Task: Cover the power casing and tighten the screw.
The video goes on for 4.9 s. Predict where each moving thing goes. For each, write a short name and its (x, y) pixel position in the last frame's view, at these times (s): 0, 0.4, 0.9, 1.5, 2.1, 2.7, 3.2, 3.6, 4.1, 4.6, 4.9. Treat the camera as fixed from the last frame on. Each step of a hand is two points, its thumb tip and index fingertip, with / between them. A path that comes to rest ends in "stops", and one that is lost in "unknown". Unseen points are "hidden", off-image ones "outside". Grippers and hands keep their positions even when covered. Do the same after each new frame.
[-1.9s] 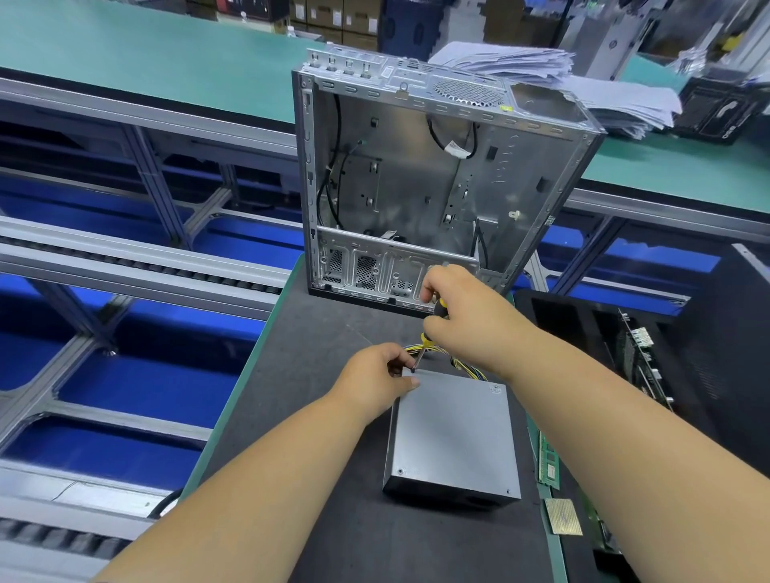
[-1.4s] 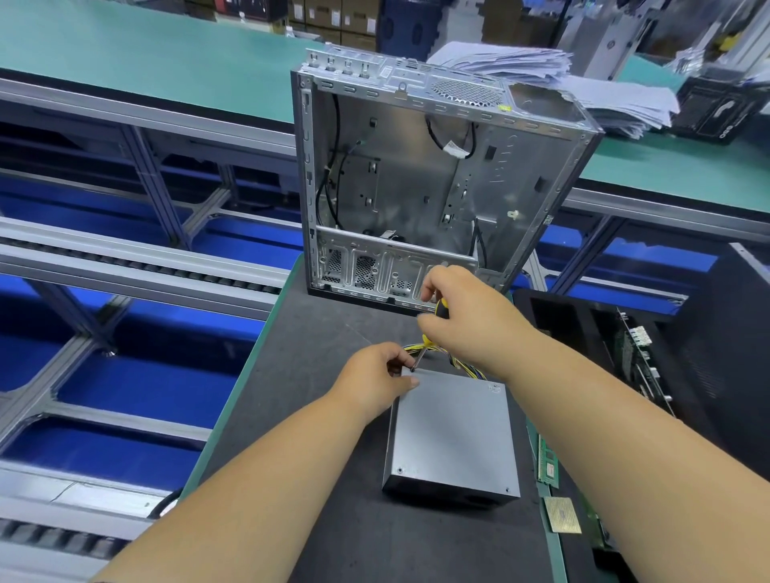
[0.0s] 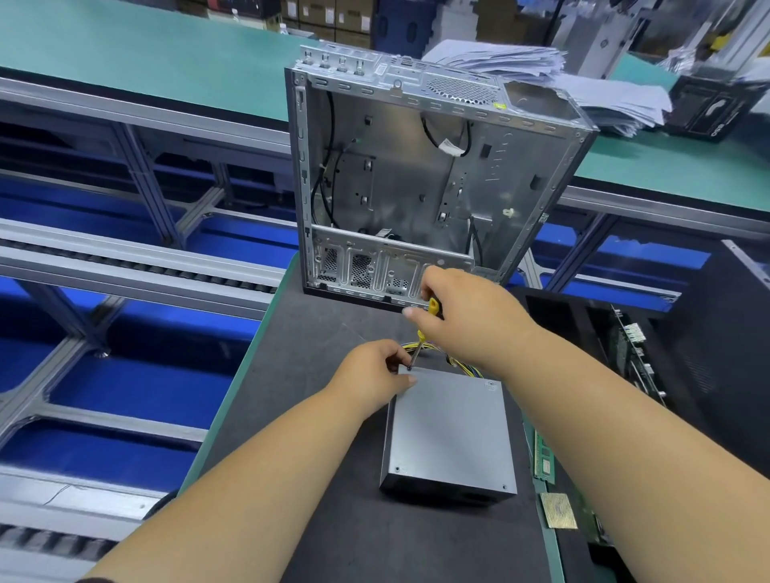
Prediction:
yellow and black screwdriver: (423, 332) (424, 337) (431, 332) (466, 313) (553, 402) (558, 448) stops
grey metal power supply cover: (451, 429) (451, 429) (451, 429) (451, 429) (451, 429) (452, 426) (454, 427) (468, 419) (476, 346) (408, 293) (412, 286)
left hand: (415, 379)/(412, 366) (413, 371)/(410, 367) (412, 368)/(411, 364) (399, 349)/(399, 354) (330, 405)/(326, 395) (409, 392)/(416, 416) (436, 407)/(433, 419) (443, 398)/(445, 409) (423, 324)/(423, 335) (364, 293)/(374, 296) (370, 289)/(379, 288)
right hand: (410, 308)/(431, 303) (411, 313)/(427, 302) (416, 298)/(435, 296) (473, 291)/(473, 277) (559, 409)/(562, 416) (503, 400)/(486, 419) (478, 400)/(464, 415) (492, 393)/(477, 404) (514, 323)/(496, 338) (491, 418)/(494, 413) (494, 416)/(493, 410)

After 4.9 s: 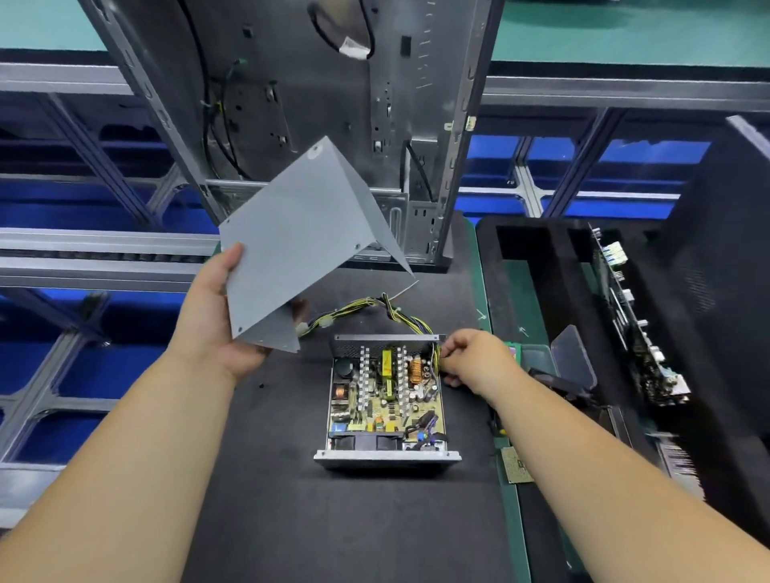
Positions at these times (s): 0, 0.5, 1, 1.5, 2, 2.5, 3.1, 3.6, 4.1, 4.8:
grey metal power supply cover: (301, 237) (332, 254) (348, 258) (286, 249) (226, 247) (263, 240) (324, 262) (358, 310) (383, 370) (383, 395)
left hand: (251, 249)/(276, 245) (279, 259)/(301, 256) (293, 258)/(316, 257) (236, 254)/(258, 255) (184, 263)/(210, 257) (219, 251)/(243, 247) (268, 264)/(296, 264) (304, 296)/(328, 311) (337, 354)/(343, 356) (339, 374)/(344, 385)
right hand: (450, 368)/(445, 363) (451, 387)/(454, 386) (443, 439)/(450, 426) (424, 347)/(433, 356) (329, 368)/(318, 362) (361, 397)/(361, 391) (411, 357)/(410, 359) (419, 280)/(407, 307) (428, 382)/(430, 374) (424, 400)/(428, 396)

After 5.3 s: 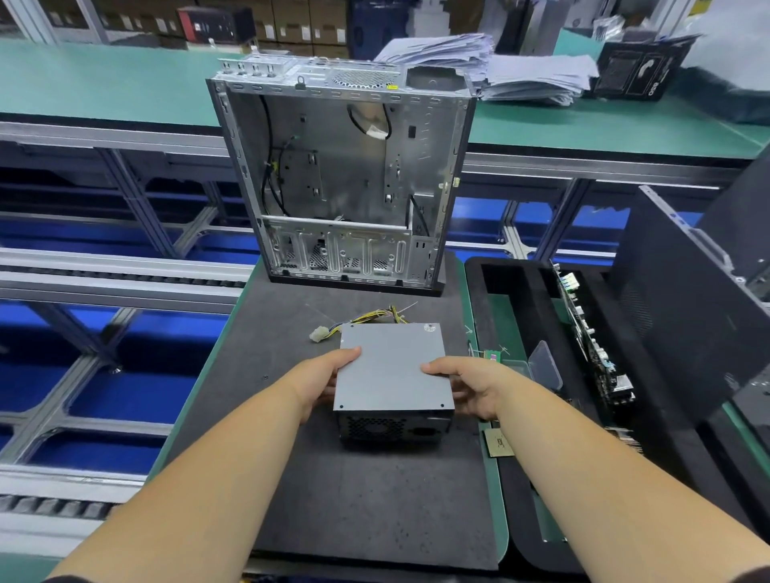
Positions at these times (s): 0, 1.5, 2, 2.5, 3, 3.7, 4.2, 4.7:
grey metal power supply cover: (392, 365) (393, 376) (393, 375) (390, 373) (387, 368) (402, 343) (401, 346) (395, 345)
power supply base with circuit board and cables: (392, 420) (392, 420) (392, 420) (392, 420) (389, 419) (403, 368) (402, 368) (396, 365)
left hand: (359, 352)/(361, 370) (360, 356)/(360, 373) (357, 353)/(361, 374) (356, 350)/(360, 367) (375, 362)/(375, 369) (320, 313)/(312, 338) (367, 320)/(378, 299) (372, 321)/(380, 286)
right hand: (421, 375)/(425, 375) (422, 365)/(426, 374) (423, 364)/(427, 373) (420, 367)/(425, 374) (393, 360)/(394, 366) (405, 374)/(396, 299) (392, 372)/(419, 309) (396, 393)/(423, 316)

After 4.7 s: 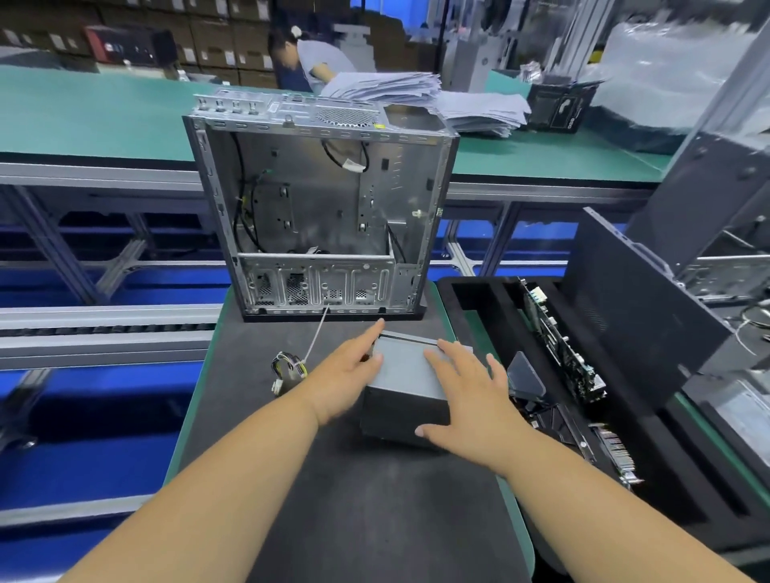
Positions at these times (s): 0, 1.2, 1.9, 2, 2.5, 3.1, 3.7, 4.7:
grey metal power supply cover: (407, 377) (399, 406) (398, 401) (400, 398) (397, 334) (392, 340) (407, 356) (389, 395)
power supply base with circuit board and cables: (405, 397) (397, 430) stops
left hand: (382, 356)/(383, 319) (358, 373)/(345, 361) (353, 372)/(350, 390) (354, 367)/(345, 384) (356, 304)/(363, 307) (351, 345)/(365, 340) (331, 338)/(348, 353) (334, 385)/(348, 380)
right hand: (415, 426)/(429, 344) (423, 380)/(453, 393) (437, 368)/(440, 380) (432, 364)/(434, 373) (440, 306)/(430, 310) (408, 319)/(428, 276) (415, 401)/(365, 301) (399, 451)/(345, 344)

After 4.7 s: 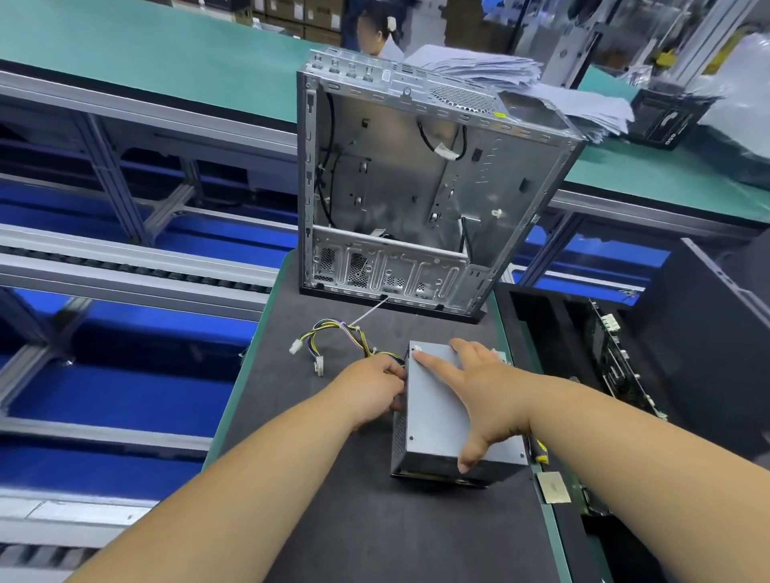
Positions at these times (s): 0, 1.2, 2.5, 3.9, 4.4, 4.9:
grey metal power supply cover: (457, 406) (449, 412) (482, 360) stops
power supply base with circuit board and cables: (436, 451) (441, 437) (469, 385) stops
left hand: (396, 382)/(411, 379) (433, 369)/(399, 373) (456, 343)/(449, 322) (444, 320)/(450, 324) (429, 353)/(434, 358) (428, 348)/(438, 338)
right hand: (462, 467)/(416, 343) (476, 370)/(488, 377) (514, 348)/(507, 345) (514, 342)/(520, 356) (464, 391)/(466, 317) (467, 386)/(473, 320)

